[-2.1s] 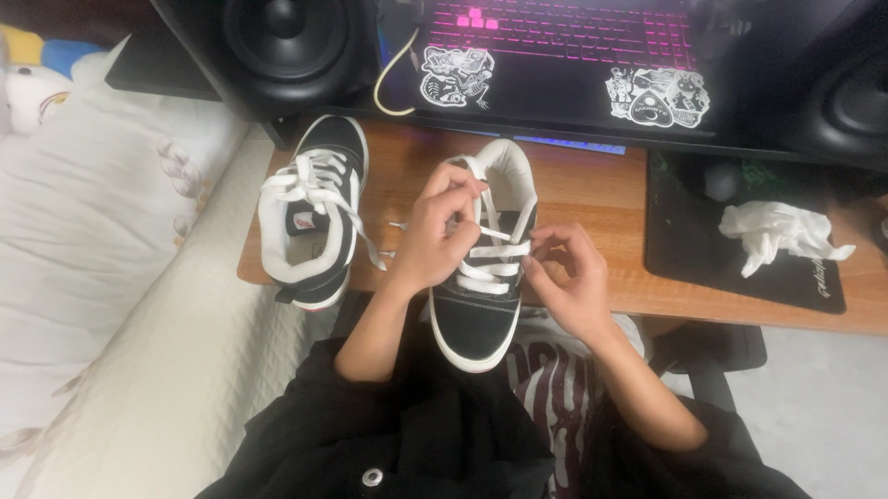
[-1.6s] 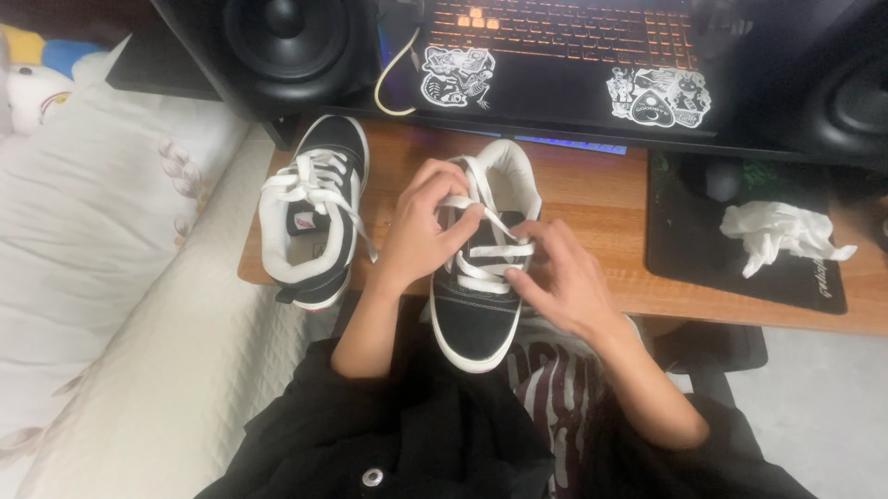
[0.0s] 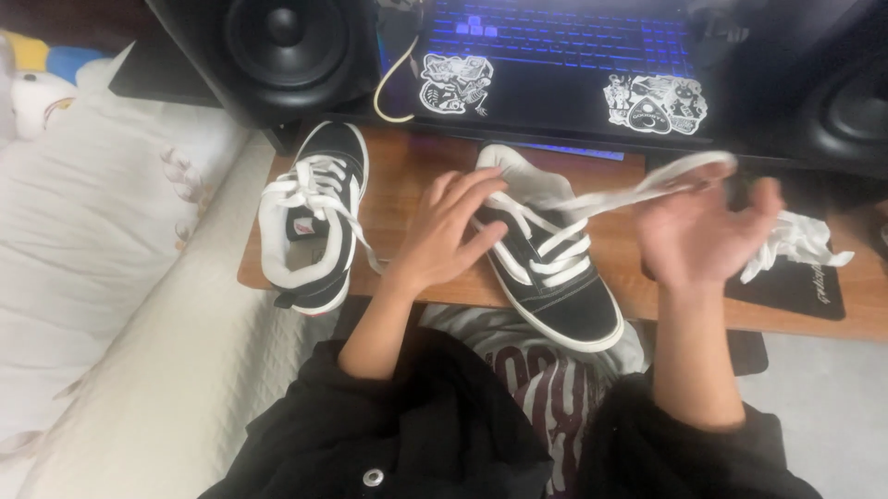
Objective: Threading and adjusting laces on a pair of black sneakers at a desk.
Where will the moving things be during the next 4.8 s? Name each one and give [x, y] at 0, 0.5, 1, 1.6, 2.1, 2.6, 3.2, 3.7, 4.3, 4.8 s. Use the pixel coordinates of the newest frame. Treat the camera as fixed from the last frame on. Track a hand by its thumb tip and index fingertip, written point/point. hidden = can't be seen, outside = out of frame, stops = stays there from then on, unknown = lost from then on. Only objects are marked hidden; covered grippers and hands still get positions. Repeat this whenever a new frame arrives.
flat white shoelace: [572, 222] [570, 229] [557, 237] [547, 252] [544, 277] [569, 257] [570, 259] [569, 255] [535, 265] [535, 265]
left hand: [503, 223]/[506, 185] [481, 207]/[485, 196] [493, 218]/[484, 221] [491, 255]/[482, 273] [513, 276]/[505, 294] [497, 288]/[494, 314] [477, 298]/[492, 305] [488, 254]/[508, 255] [499, 253]/[514, 255] [498, 252]/[511, 254]
right hand: [761, 181]/[732, 166] [706, 212]/[676, 217] [553, 240]/[547, 216] [561, 250]/[561, 263] [513, 289]/[521, 293] [673, 231]/[665, 267] [725, 215]/[710, 251] [637, 208]/[637, 215] [543, 245]/[535, 237] [540, 249]/[532, 240]

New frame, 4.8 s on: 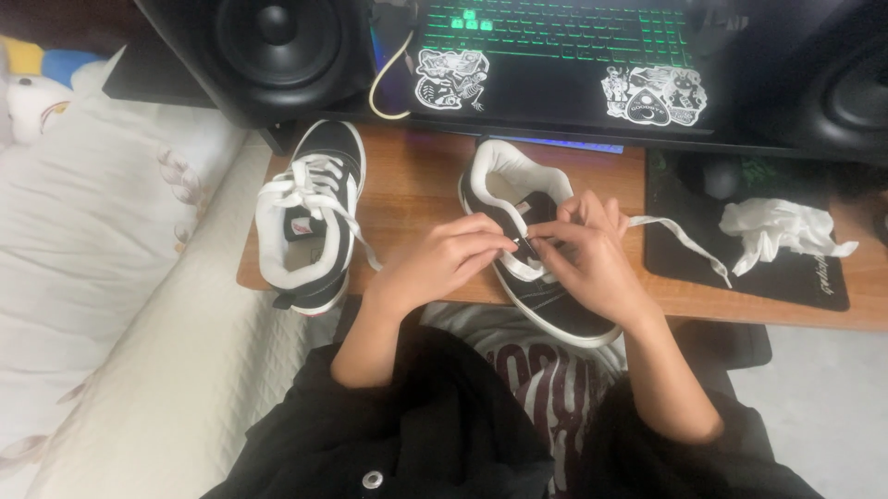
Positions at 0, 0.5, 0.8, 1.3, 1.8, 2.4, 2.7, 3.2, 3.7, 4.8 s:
flat white shoelace: [533, 263] [532, 264] [532, 264] [531, 263] [535, 261] [554, 246] [550, 245] [542, 254] [552, 240] [535, 253]
left hand: [496, 251]/[509, 252] [497, 251]/[510, 253] [503, 250]/[513, 249] [507, 238]/[520, 239] [516, 256]/[516, 249] [500, 255]/[478, 257] [501, 250]/[470, 256] [500, 248]/[464, 255] [502, 262]/[476, 266] [501, 285]/[480, 276]
right hand: [538, 247]/[530, 238] [537, 247]/[529, 237] [535, 247]/[527, 238] [536, 250]/[525, 228] [538, 240]/[537, 228] [640, 159]/[636, 157] [661, 158]/[658, 126] [539, 225]/[549, 222] [593, 179]/[608, 169] [532, 232]/[536, 231]

